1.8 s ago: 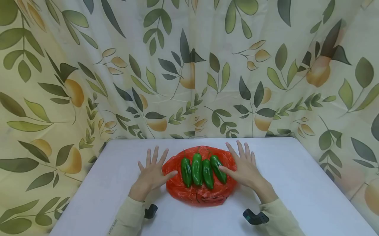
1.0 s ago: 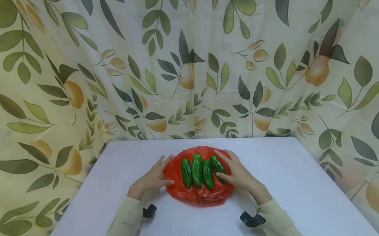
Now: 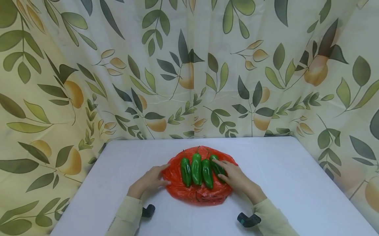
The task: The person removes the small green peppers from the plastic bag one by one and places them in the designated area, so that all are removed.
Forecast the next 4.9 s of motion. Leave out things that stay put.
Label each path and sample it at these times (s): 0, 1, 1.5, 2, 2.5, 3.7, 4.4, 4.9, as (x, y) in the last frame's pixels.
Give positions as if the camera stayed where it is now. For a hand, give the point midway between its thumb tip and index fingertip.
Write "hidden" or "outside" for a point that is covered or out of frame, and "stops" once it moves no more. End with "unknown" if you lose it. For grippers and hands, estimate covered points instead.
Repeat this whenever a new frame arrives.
small green pepper: (217, 168) (218, 167) (218, 165) (222, 159) (228, 154) (246, 152) (246, 160) (246, 161)
right hand: (222, 168) (222, 167) (222, 164) (226, 159) (234, 154) (251, 151) (250, 158) (250, 158)

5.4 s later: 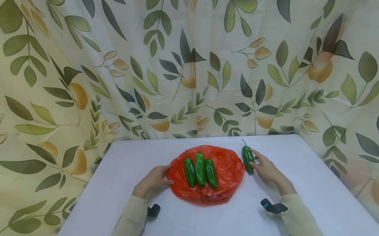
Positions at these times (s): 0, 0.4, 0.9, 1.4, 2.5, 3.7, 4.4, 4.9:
right hand: (256, 156) (258, 155) (260, 151) (255, 149) (225, 161) (217, 170) (216, 174) (218, 173)

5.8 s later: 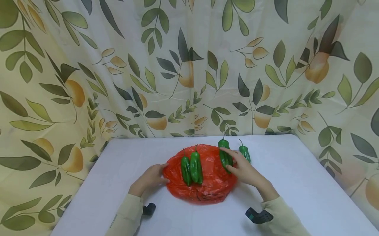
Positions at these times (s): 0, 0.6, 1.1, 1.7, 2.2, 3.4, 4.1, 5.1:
small green pepper: (226, 155) (240, 152) (252, 150) (257, 158) (256, 160) stops
right hand: (229, 157) (244, 150) (256, 150) (261, 157) (261, 158) (261, 147) (232, 153) (202, 170)

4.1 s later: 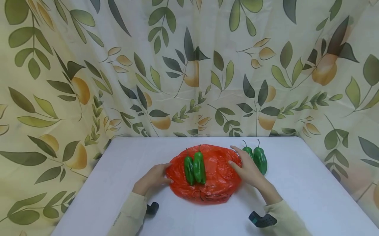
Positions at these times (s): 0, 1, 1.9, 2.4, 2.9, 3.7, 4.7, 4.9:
small light green pepper: (199, 167) (199, 167) (200, 165) (204, 162) (218, 159) (232, 155) (254, 149) (255, 149)
right hand: (236, 154) (205, 171) (205, 172) (213, 168) (223, 160) (238, 158) (258, 153) (259, 152)

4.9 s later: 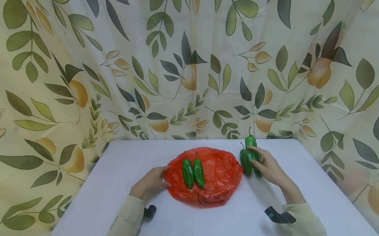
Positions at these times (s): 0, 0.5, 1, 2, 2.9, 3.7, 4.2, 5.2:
small light green pepper: (252, 151) (258, 152) (266, 154) (270, 163) stops
right hand: (256, 154) (261, 155) (268, 155) (274, 162) (275, 158) (259, 152) (241, 151) (207, 178)

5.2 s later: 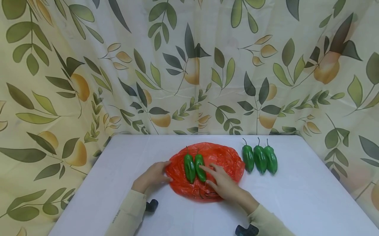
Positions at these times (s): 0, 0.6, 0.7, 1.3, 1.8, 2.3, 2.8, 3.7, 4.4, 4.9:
small green pepper: (200, 168) (202, 168) (203, 168) (209, 165) (218, 158) (221, 158) (223, 156) (235, 152) (254, 146) (266, 146)
right hand: (209, 174) (207, 180) (208, 178) (218, 171) (224, 163) (226, 162) (228, 160) (240, 155) (257, 150) (271, 149)

